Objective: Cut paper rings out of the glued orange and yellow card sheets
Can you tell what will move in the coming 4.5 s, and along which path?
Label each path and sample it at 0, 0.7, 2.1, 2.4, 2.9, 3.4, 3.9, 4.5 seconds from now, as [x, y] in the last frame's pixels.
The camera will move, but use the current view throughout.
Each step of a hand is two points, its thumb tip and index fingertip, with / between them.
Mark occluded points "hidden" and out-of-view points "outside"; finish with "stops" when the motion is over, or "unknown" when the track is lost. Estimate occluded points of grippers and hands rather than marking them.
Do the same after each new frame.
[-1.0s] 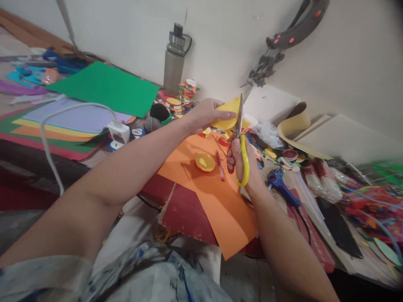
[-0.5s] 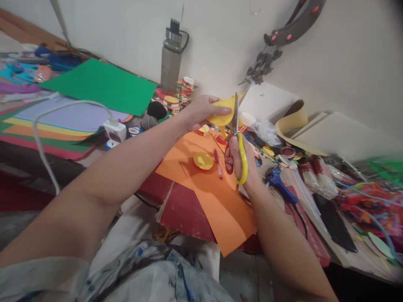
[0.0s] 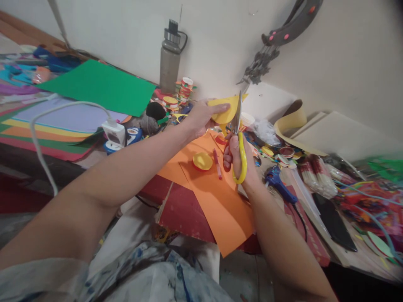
yellow card piece: [224, 111] [227, 114] [227, 114] [227, 114] [225, 120] [222, 117] stops
left hand: [237, 102]/[227, 102] [241, 106]/[229, 107] [242, 105]/[229, 110] [240, 108]/[229, 110] [238, 113]/[228, 119] [237, 114]/[223, 117] [241, 113]/[225, 115] [241, 113]/[223, 114]

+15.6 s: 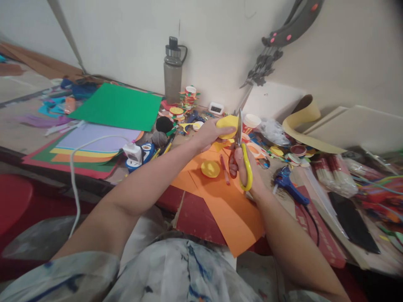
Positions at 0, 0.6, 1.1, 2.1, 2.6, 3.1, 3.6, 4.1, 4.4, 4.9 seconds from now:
left hand: [242, 129]/[234, 127] [241, 128]/[232, 126] [243, 129]/[236, 128] [240, 132]/[233, 130] [235, 135]/[229, 132] [235, 127]/[229, 129] stops

